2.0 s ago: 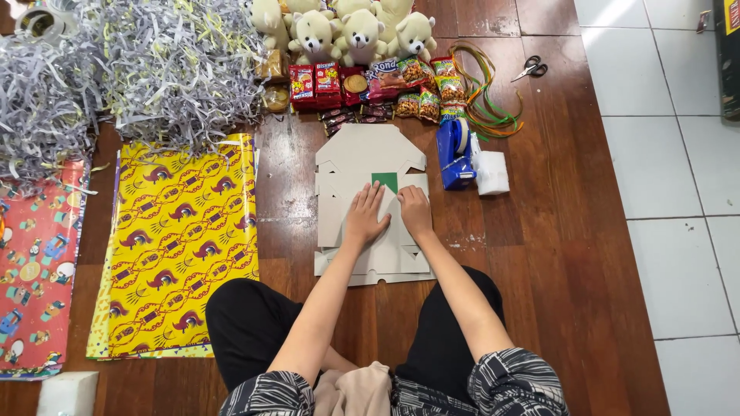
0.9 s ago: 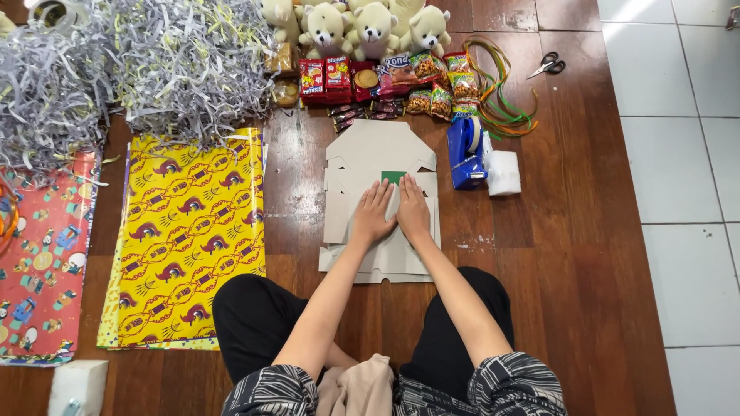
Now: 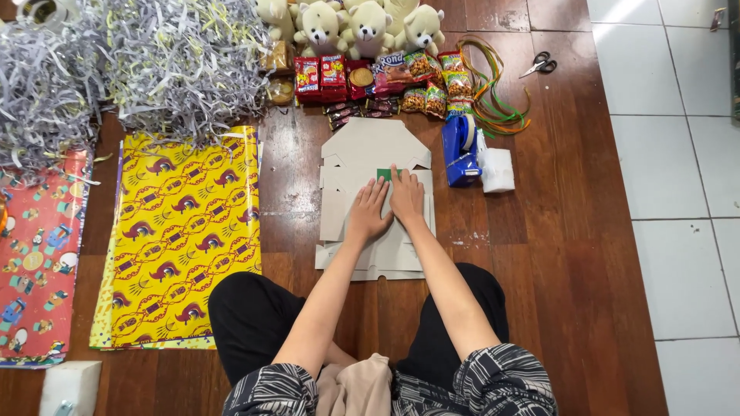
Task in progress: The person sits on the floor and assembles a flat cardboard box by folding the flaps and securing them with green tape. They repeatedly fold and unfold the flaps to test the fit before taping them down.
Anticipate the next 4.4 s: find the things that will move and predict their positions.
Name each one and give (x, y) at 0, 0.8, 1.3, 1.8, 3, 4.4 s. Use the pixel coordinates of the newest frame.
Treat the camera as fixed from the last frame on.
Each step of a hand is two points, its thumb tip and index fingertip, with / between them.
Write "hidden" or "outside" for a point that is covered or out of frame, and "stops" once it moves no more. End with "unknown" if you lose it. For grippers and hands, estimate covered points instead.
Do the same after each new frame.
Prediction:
left hand: (395, 214)/(388, 184) (391, 213)/(387, 183) (395, 212)/(387, 182) (395, 212)/(386, 182) (394, 213)/(376, 180) (324, 166)/(319, 162)
right hand: (401, 189)/(392, 166) (402, 200)/(401, 176) (404, 191)/(401, 171) (414, 207)/(402, 195) (385, 191)/(394, 170) (351, 203)/(346, 182)

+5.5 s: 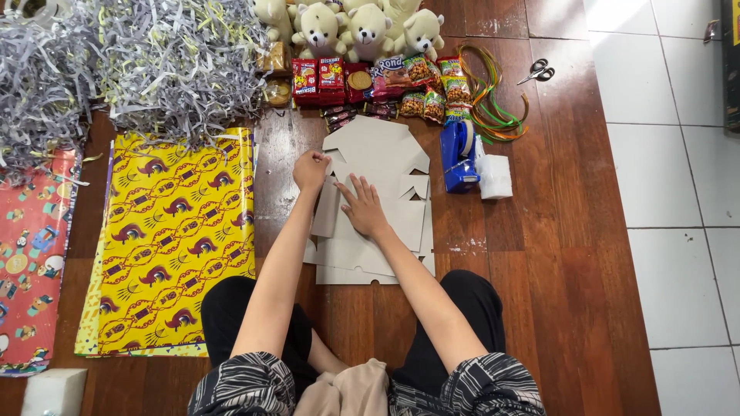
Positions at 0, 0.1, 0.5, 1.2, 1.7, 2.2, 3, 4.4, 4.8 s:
left hand: (328, 159)/(323, 160) (328, 158)/(323, 159) (329, 161)/(323, 162) (343, 178)/(344, 169) (351, 188)/(360, 179) (353, 198)/(354, 180) (347, 210)/(346, 200) (350, 226)/(343, 196) (354, 221)/(343, 198)
right hand: (341, 204)/(335, 183) (341, 203)/(336, 182) (343, 203)/(339, 179) (348, 207)/(352, 177) (350, 209)/(353, 181) (355, 207)/(358, 173) (358, 211)/(342, 187) (354, 205)/(341, 189) (356, 216)/(343, 197)

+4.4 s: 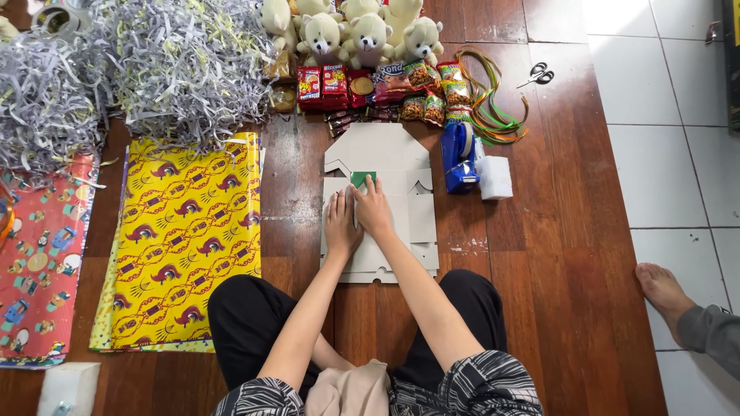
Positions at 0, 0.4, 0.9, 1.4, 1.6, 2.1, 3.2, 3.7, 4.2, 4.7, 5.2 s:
right hand: (362, 201)/(350, 185) (364, 212)/(352, 193) (362, 210)/(352, 190) (359, 202)/(350, 184) (352, 197)/(349, 180) (349, 192)/(348, 172) (364, 215)/(349, 193) (369, 211)/(350, 196) (381, 220)/(365, 200) (377, 212)/(369, 193) (368, 214)/(353, 194)

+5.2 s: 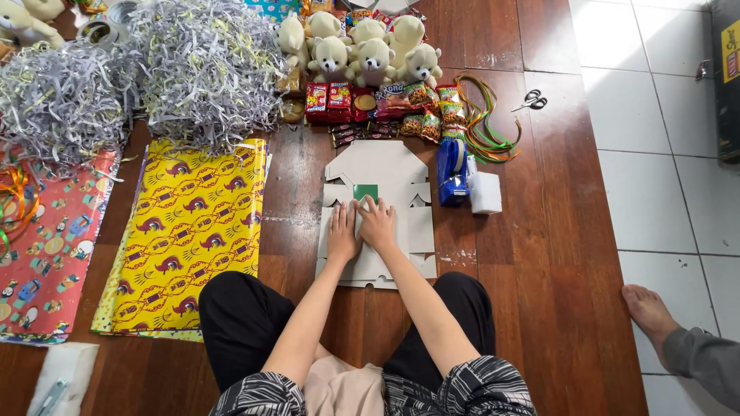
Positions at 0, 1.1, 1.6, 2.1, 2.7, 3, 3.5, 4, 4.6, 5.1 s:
left hand: (364, 232)/(353, 206) (366, 228)/(355, 206) (368, 226)/(356, 204) (366, 227)/(351, 205) (336, 230)/(318, 220) (347, 233)/(325, 226) (336, 242)/(323, 229) (343, 240)/(327, 227) (347, 234)/(325, 229) (341, 228)/(325, 222)
right hand: (367, 223)/(354, 203) (375, 212)/(363, 192) (373, 223)/(380, 201) (357, 211)/(352, 192) (432, 225)/(443, 222) (416, 232)/(430, 231) (418, 236)/(431, 230) (419, 227)/(434, 231) stops

